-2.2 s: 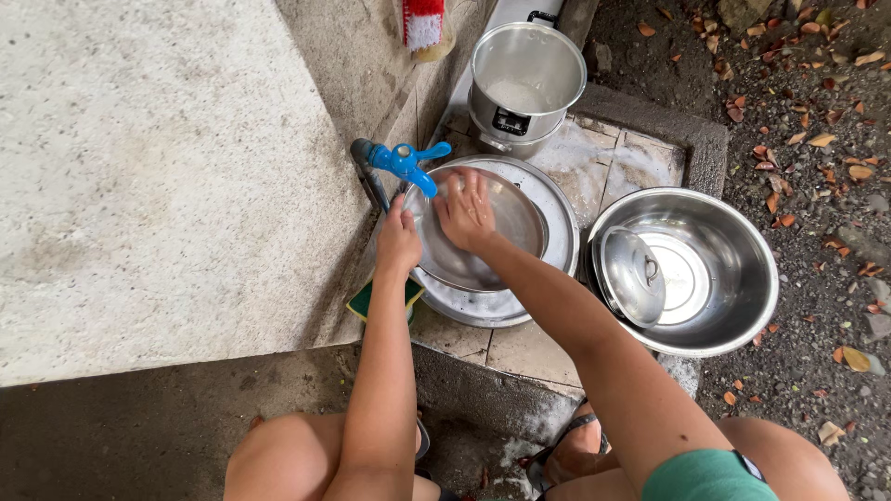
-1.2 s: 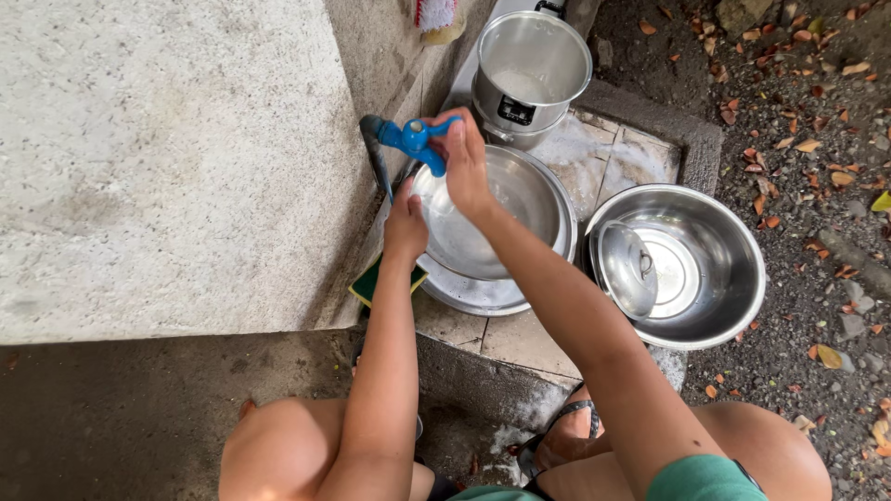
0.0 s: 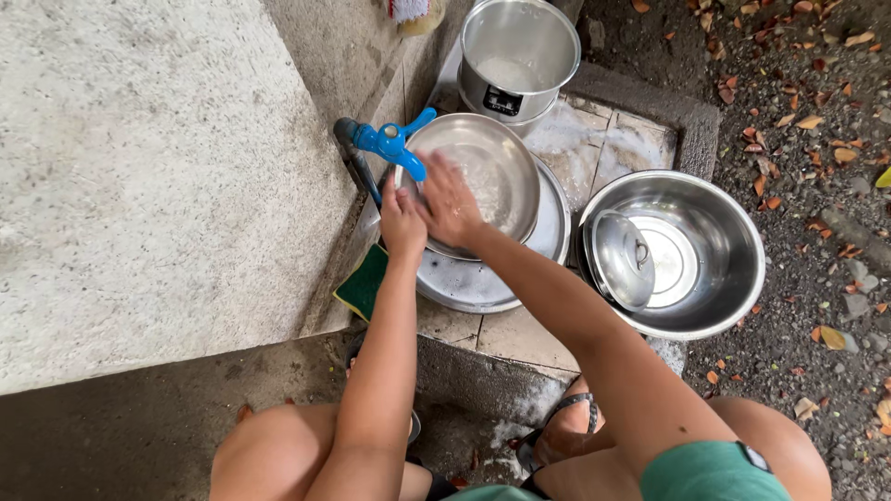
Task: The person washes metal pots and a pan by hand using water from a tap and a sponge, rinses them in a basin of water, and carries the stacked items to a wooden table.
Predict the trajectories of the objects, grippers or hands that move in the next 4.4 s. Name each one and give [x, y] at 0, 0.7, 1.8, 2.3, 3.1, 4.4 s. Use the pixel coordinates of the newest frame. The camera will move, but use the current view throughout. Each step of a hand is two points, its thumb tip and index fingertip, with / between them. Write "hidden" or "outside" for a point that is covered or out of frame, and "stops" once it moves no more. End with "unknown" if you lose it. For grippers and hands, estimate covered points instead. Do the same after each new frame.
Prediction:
steel lid with black knob: [468, 184] [447, 208] [439, 213] [452, 228] [501, 231] [645, 280]
blue plastic tap handle: [411, 125] [411, 125] [411, 125] [392, 144] [384, 157] [384, 157]
left hand: [403, 191]/[395, 172] [405, 184]/[403, 177] [388, 214]/[399, 209] [412, 207]/[415, 210] [492, 228]/[486, 227] [531, 262]/[527, 250]
right hand: [421, 192]/[432, 156] [469, 270]/[441, 237] [419, 182]/[416, 154] [393, 141]/[388, 121] [511, 206]/[502, 203] [579, 255]/[583, 232]

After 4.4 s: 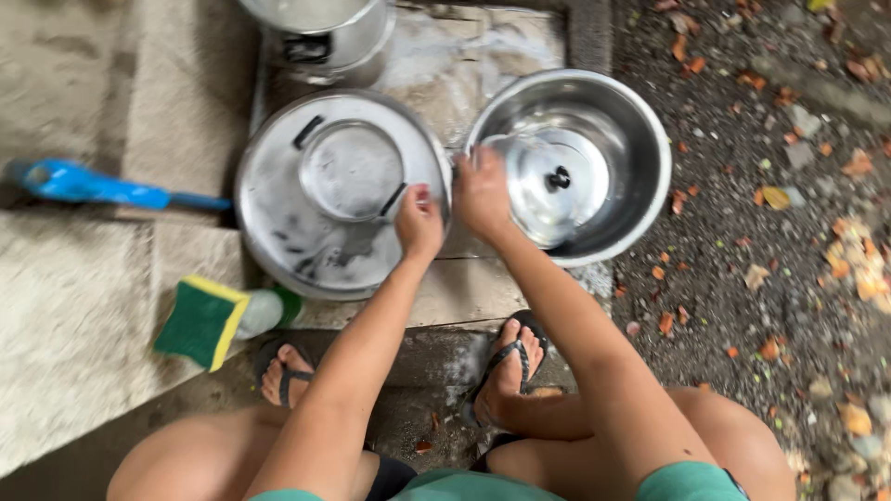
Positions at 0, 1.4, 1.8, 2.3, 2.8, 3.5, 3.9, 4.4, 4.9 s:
small steel pot with black handles: [351, 171] [355, 199] [349, 194] [349, 203] [320, 211] [263, 212] [247, 217] [288, 229] [285, 224]
blue plastic tap handle: [67, 178] [67, 178] [67, 178] [67, 178] [67, 178] [89, 190] [119, 150] stops
left hand: [430, 201]/[424, 190] [325, 224]/[314, 227] [338, 229]/[314, 237] [337, 235]/[317, 237] [307, 219]/[319, 223] [158, 158]/[121, 134] [168, 110]/[150, 117] [203, 197]/[190, 182] [271, 187]/[277, 195]
right hand: [466, 180]/[461, 154] [375, 262]/[359, 242] [345, 266]/[340, 252] [380, 258]/[346, 235] [353, 220]/[343, 213] [303, 155]/[313, 158] [265, 172]/[272, 168] [256, 189]/[260, 177] [228, 160]/[224, 152]

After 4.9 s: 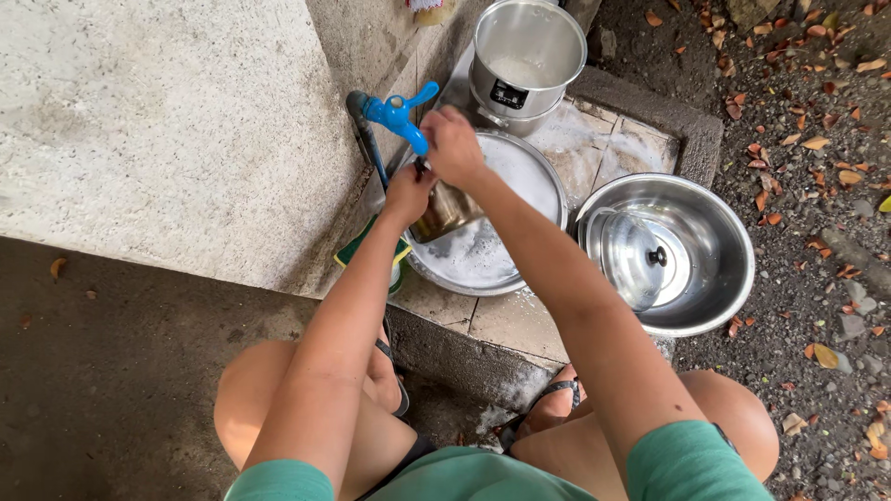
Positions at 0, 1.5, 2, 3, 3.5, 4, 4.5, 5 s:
small steel pot with black handles: [445, 203] [451, 178] [455, 144] [475, 203] [477, 218] [463, 189] [465, 175] [449, 179]
left hand: [436, 172]/[430, 180] [414, 172]/[395, 162] [431, 169]/[400, 151] [426, 159]/[445, 171] [431, 181]/[427, 193] [407, 165]/[412, 182] [407, 159]/[422, 174] [401, 166]/[408, 171]
right hand: [427, 138]/[426, 130] [411, 175]/[400, 134] [474, 128]/[492, 139] [549, 168]/[527, 170] [523, 166]/[525, 183] [417, 175]/[412, 168] [450, 108]/[438, 119] [403, 195]/[394, 199]

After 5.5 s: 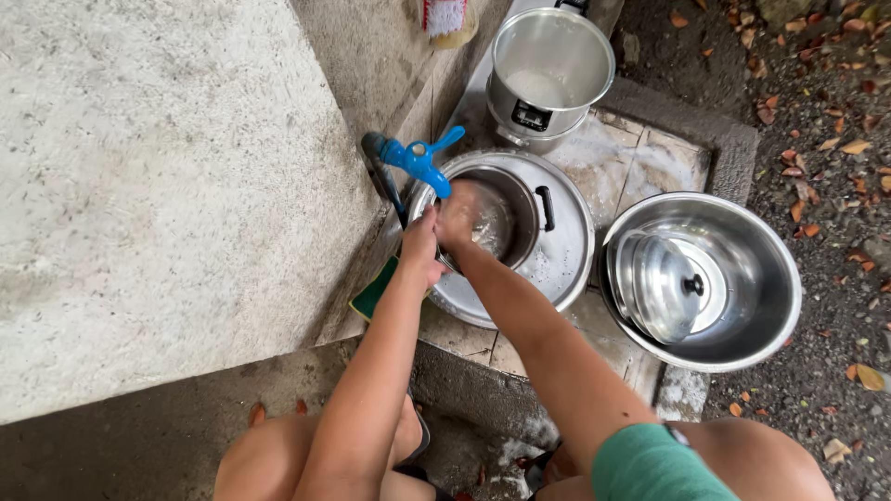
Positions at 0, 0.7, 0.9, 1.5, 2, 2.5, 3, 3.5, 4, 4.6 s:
small steel pot with black handles: [484, 218] [460, 211] [469, 217] [479, 224] [469, 226] [473, 229] [470, 165] [476, 210] [472, 230] [481, 176]
left hand: [425, 207]/[433, 224] [442, 192]/[425, 179] [450, 196]/[435, 181] [431, 208]/[442, 217] [427, 198]/[432, 205] [445, 187]/[442, 180] [443, 180]/[409, 165] [407, 184]/[421, 193] [421, 188]/[420, 186] [462, 163]/[448, 119]
right hand: [417, 196]/[430, 196] [457, 237]/[467, 220] [438, 241]/[445, 219] [446, 191]/[472, 184] [464, 259]/[480, 257] [476, 198]/[479, 211] [507, 187]/[494, 178] [537, 183]/[523, 182] [490, 194]/[482, 189] [436, 209]/[439, 194]

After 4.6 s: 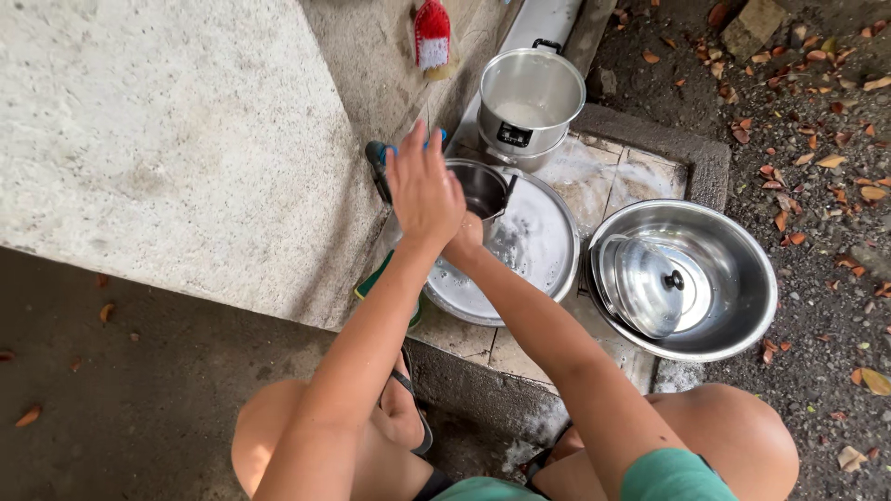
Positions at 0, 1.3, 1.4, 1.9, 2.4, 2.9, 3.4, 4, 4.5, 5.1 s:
steel lid with black knob: [646, 287] [646, 287] [646, 287] [646, 287] [635, 277] [617, 285] [638, 300] stops
small steel pot with black handles: [472, 195] [535, 243] [551, 245] [666, 275] [673, 298] [691, 287] [701, 290] stops
blue plastic tap handle: [426, 141] [378, 181] stops
left hand: [448, 174]/[433, 137] [497, 242]/[481, 240] [500, 238]/[502, 242] [609, 298]/[606, 269] [640, 319]/[639, 280] [605, 305]/[606, 278] [460, 290]/[440, 272] [468, 306]/[453, 304] [486, 235]/[471, 228] [497, 196]/[489, 187]
right hand: [433, 226]/[435, 212] [579, 250]/[565, 243] [604, 245]/[589, 240] [771, 264]/[714, 259] [736, 295]/[741, 297] [657, 255]/[674, 241] [508, 293]/[512, 266] [468, 285]/[469, 281] [508, 164]/[509, 168] [535, 140]/[523, 147]

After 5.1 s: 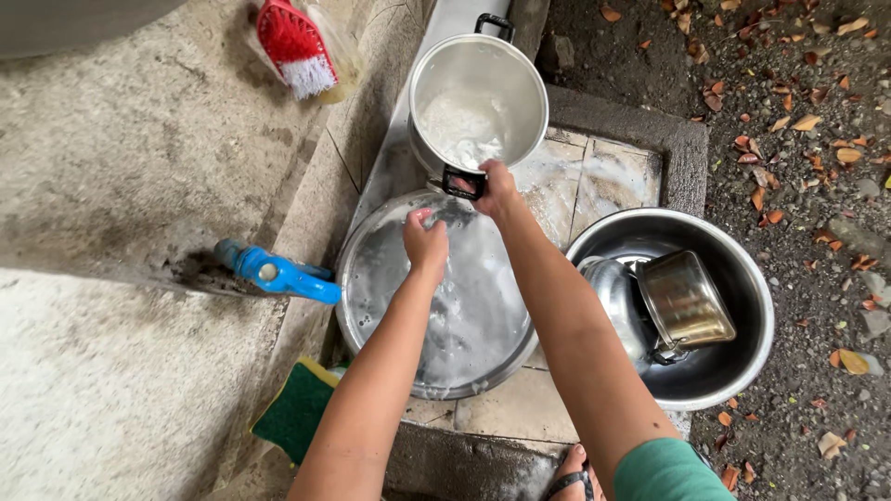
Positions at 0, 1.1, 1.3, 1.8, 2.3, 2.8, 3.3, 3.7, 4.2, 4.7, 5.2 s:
large aluminium pot with black handles: [479, 109] [434, 268] [425, 297] [431, 298] [410, 307] [426, 320] [422, 290] [427, 313] [428, 281] [407, 289] [460, 373]
left hand: [441, 224]/[431, 212] [408, 330]/[402, 320] [405, 344]/[399, 335] [406, 344]/[389, 345] [427, 313]/[400, 272] [435, 331]/[457, 302] [408, 341]/[383, 324] [397, 320]/[408, 329] [399, 318]/[426, 335] [386, 317]/[416, 332] [400, 331]/[427, 352]
right hand: [476, 154]/[464, 161] [474, 333]/[483, 285] [461, 350]/[476, 302] [468, 331]/[503, 291] [452, 349]/[439, 358] [475, 299]/[489, 282] [481, 260]/[500, 230] [441, 275]/[445, 233] [459, 318]/[449, 286] [448, 327]/[449, 313] [425, 342]/[439, 330]

